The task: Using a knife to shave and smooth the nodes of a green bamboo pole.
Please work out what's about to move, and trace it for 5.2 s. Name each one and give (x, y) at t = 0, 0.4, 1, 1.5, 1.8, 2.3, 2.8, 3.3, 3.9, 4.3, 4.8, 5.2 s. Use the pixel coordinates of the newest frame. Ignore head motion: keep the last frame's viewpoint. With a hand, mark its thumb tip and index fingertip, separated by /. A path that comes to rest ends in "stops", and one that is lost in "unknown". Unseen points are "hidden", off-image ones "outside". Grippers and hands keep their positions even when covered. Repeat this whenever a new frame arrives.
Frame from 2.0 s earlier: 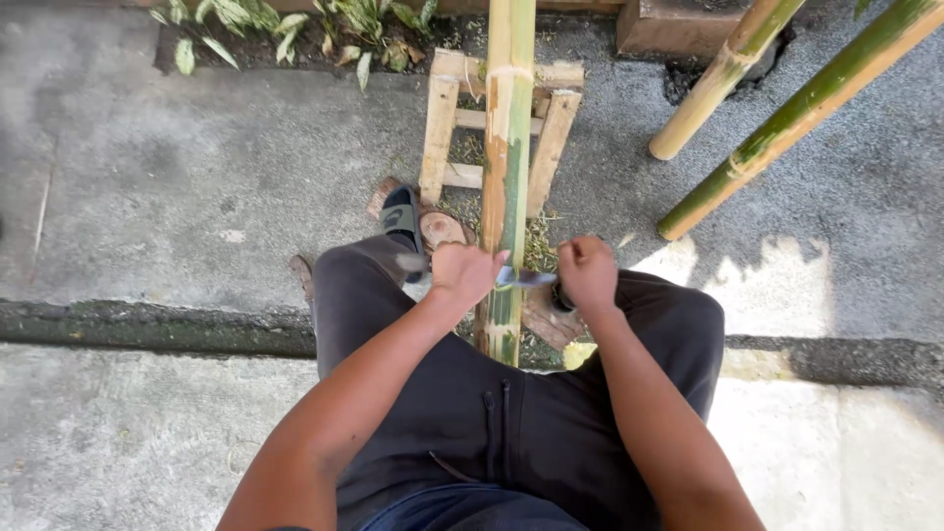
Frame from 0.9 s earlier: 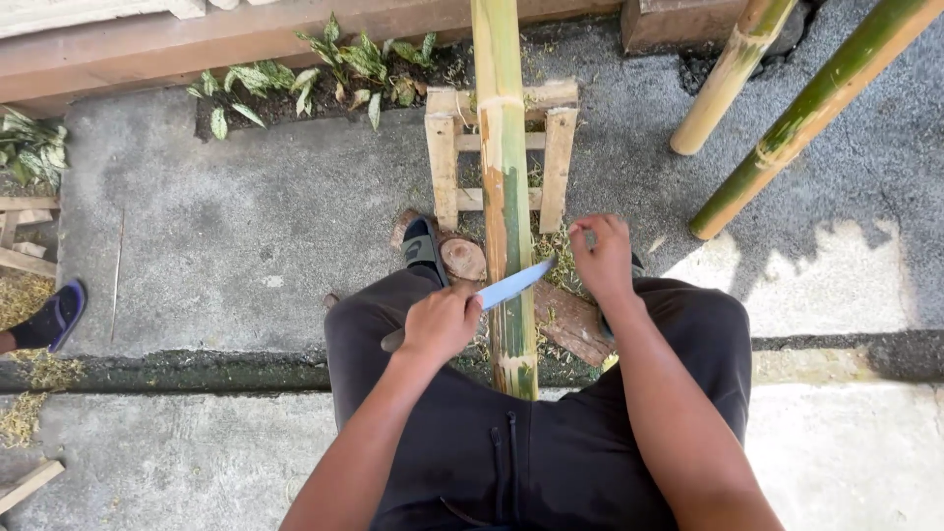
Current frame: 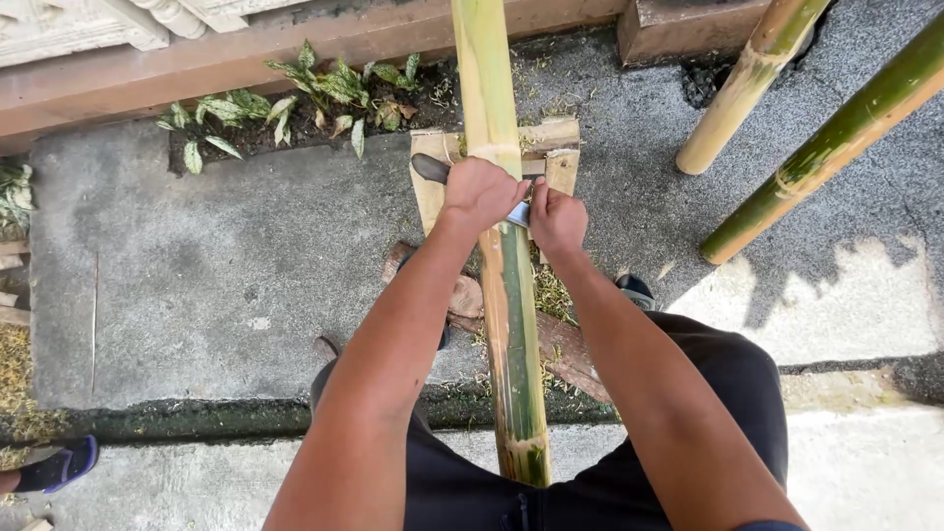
steel knife with dark handle: (487, 196) (489, 193) (485, 233) (482, 298) (481, 347) (494, 330) (475, 206) (474, 208) (473, 226) (475, 264) (477, 306) (478, 323)
left hand: (522, 186)/(495, 201) (524, 187)/(492, 203) (519, 223)/(490, 242) (515, 291)/(486, 308) (511, 340)/(481, 355) (518, 310)/(494, 337) (506, 189)/(482, 214) (505, 187)/(481, 216) (503, 208)/(482, 232) (505, 247)/(481, 271) (506, 292)/(485, 310) (507, 310)/(485, 332)
right hand: (538, 178)/(537, 210) (541, 184)/(539, 212) (539, 217)/(538, 243) (535, 282)/(536, 307) (527, 330)/(533, 351) (531, 304)/(539, 323) (522, 182)/(527, 208) (525, 185)/(531, 212) (525, 208)/(530, 231) (526, 243)/(531, 266) (530, 289)/(534, 307) (530, 306)/(538, 326)

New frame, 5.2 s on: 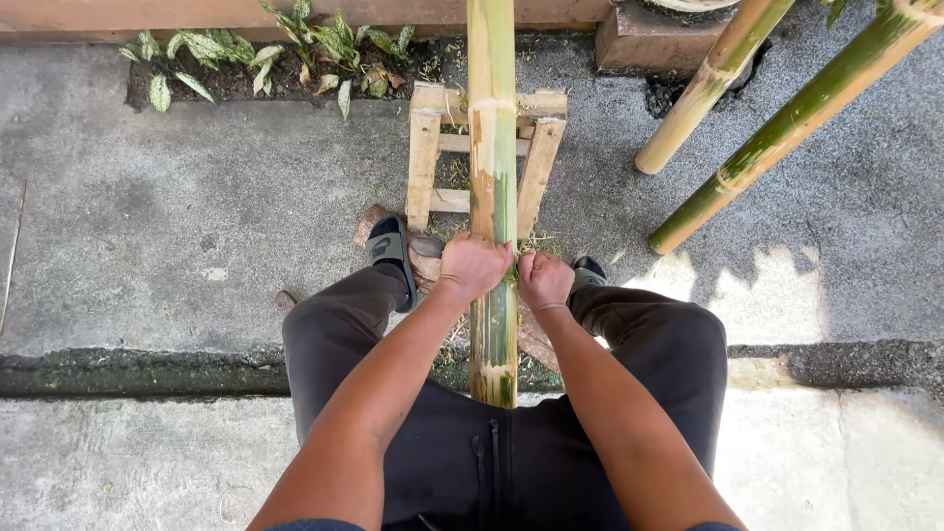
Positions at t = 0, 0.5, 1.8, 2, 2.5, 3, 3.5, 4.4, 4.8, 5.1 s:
steel knife with dark handle: (481, 260) (481, 283) (472, 299) (471, 235) (486, 130) (484, 145) (479, 182) (474, 270) (470, 309) (472, 324)
left hand: (511, 247)/(488, 267) (509, 272)/(486, 291) (498, 282)/(480, 302) (501, 218)/(479, 237) (519, 113)/(495, 131) (517, 130)/(492, 149) (511, 165)/(489, 180) (506, 254)/(483, 268) (500, 293)/(478, 307) (506, 306)/(484, 322)
right hand: (528, 248)/(532, 269) (527, 272)/(529, 290) (519, 278)/(522, 291) (522, 215)/(520, 233) (537, 115)/(532, 142) (533, 129)/(531, 154) (529, 166)/(527, 188) (525, 253)/(524, 273) (518, 288)/(517, 306) (518, 302)/(522, 325)

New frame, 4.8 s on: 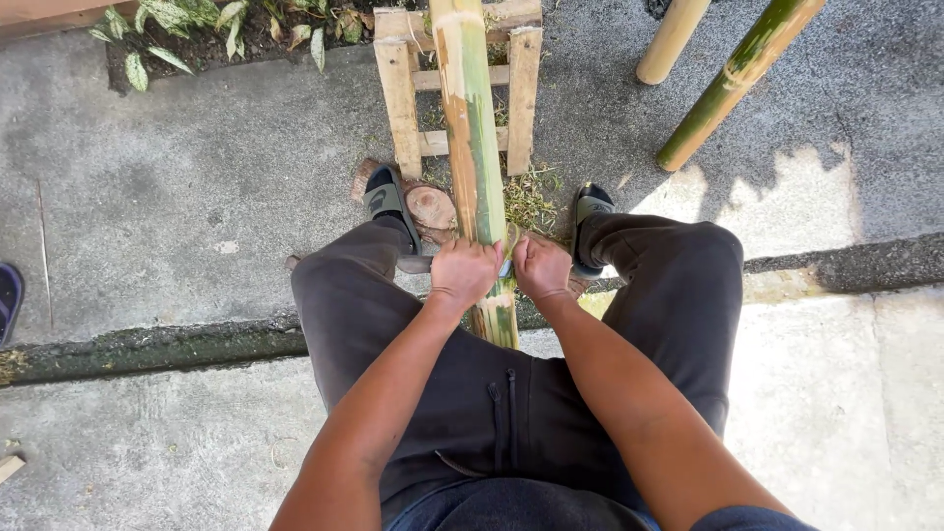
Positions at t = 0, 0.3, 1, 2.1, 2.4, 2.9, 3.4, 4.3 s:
steel knife with dark handle: (474, 267) (480, 281) (476, 231) (481, 256) (481, 226) (483, 267) (483, 242) (483, 250)
left hand: (502, 247)/(481, 264) (511, 258)/(490, 277) (509, 211)/(486, 229) (514, 239)/(492, 256) (515, 211)/(491, 229) (517, 248)/(493, 264) (515, 222)/(492, 240) (518, 232)/(494, 248)
right hand: (522, 238)/(524, 256) (526, 252)/(534, 274) (527, 203)/(527, 226) (531, 233)/(535, 254) (530, 207)/(532, 229) (528, 244)/(533, 261) (532, 217)/(534, 238) (533, 225)/(535, 249)

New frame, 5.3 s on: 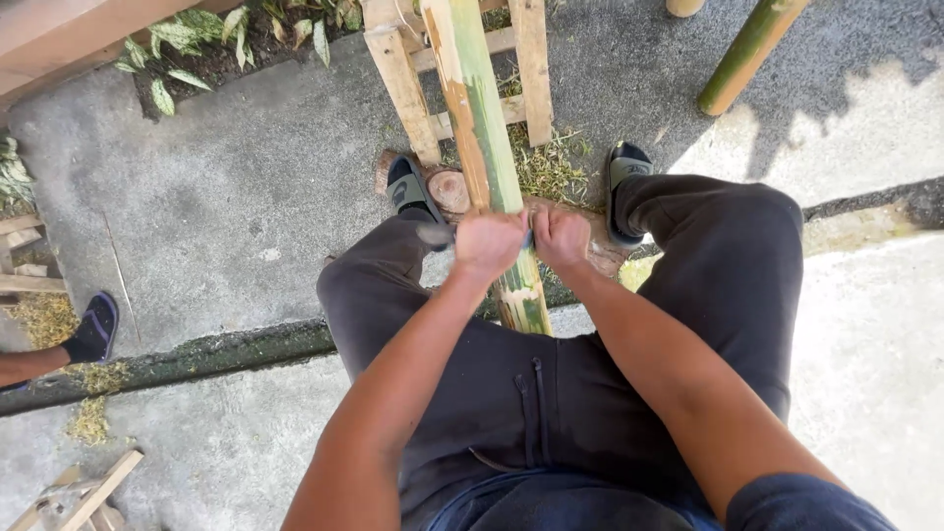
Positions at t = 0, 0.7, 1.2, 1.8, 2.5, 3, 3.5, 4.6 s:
steel knife with dark handle: (494, 236) (502, 259) (501, 243) (495, 268) (491, 287) (491, 276) (492, 270) (497, 289)
left hand: (526, 215)/(506, 234) (534, 246)/(511, 264) (534, 228)/(508, 248) (527, 249)/(504, 266) (523, 266)/(500, 283) (520, 252)/(499, 271) (519, 249)/(498, 269) (524, 260)/(507, 283)
right hand: (542, 205)/(545, 228) (548, 238)/(553, 262) (548, 222)/(551, 244) (545, 239)/(552, 260) (542, 254)/(550, 275) (542, 238)/(550, 262) (540, 237)/(548, 257) (545, 244)/(556, 263)

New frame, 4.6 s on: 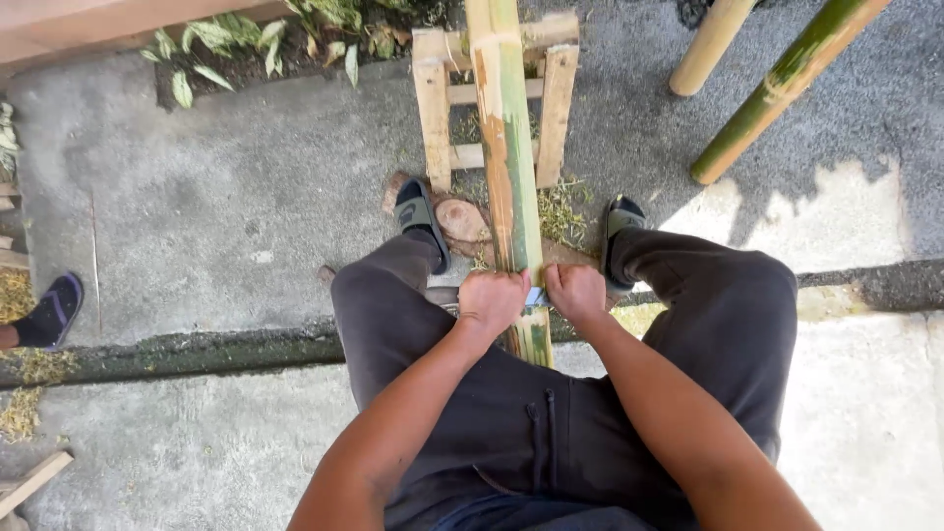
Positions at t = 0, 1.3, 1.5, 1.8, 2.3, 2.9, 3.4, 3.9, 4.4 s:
steel knife with dark handle: (500, 296) (499, 81) (499, 87) (498, 104) (499, 107) (503, 91) (503, 101) (501, 127) (497, 102)
left hand: (531, 271)/(511, 291) (535, 61)/(507, 89) (535, 66)/(508, 95) (534, 78)/(505, 107) (533, 85)/(503, 115) (540, 71)/(510, 100) (540, 79)/(513, 108) (536, 107)/(511, 133) (531, 84)/(504, 113)
right hand: (550, 260)/(557, 279) (556, 59)/(558, 93) (556, 66)/(559, 98) (553, 82)/(556, 113) (554, 87)/(556, 119) (559, 78)/(561, 110) (559, 84)/(560, 115) (558, 112)/(560, 141) (553, 86)/(553, 116)

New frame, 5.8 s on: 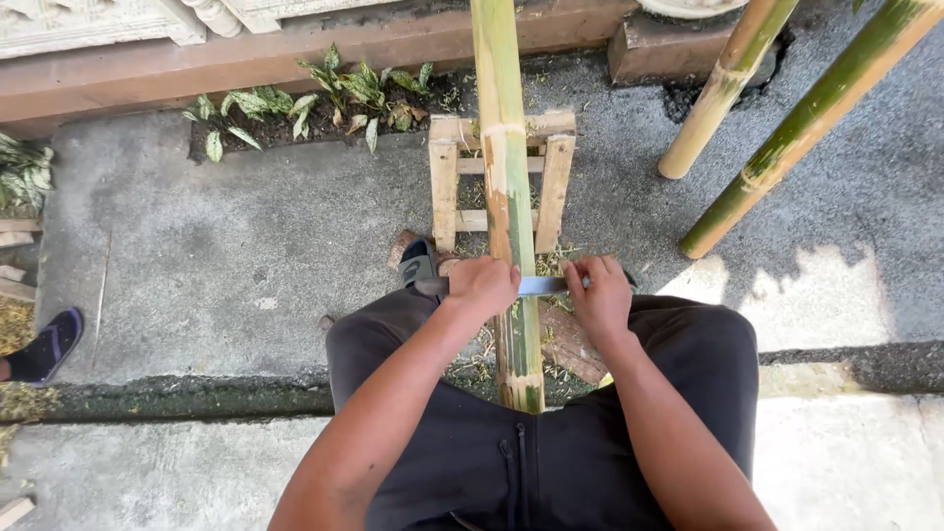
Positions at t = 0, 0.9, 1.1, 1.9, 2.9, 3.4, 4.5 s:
steel knife with dark handle: (499, 286) (526, 286) (498, 283) (464, 302) (487, 171) (487, 182) (487, 227)
left hand: (517, 269)/(497, 289) (530, 283)/(518, 289) (505, 280)/(494, 288) (475, 297)/(460, 306) (514, 150)/(494, 174) (513, 158)/(495, 183) (513, 206)/(494, 227)
right hand: (567, 265)/(582, 270) (549, 285)/(541, 291) (590, 270)/(576, 285) (585, 245)/(585, 254) (534, 150)/(540, 174) (536, 160)/(541, 181) (537, 207)/(542, 226)

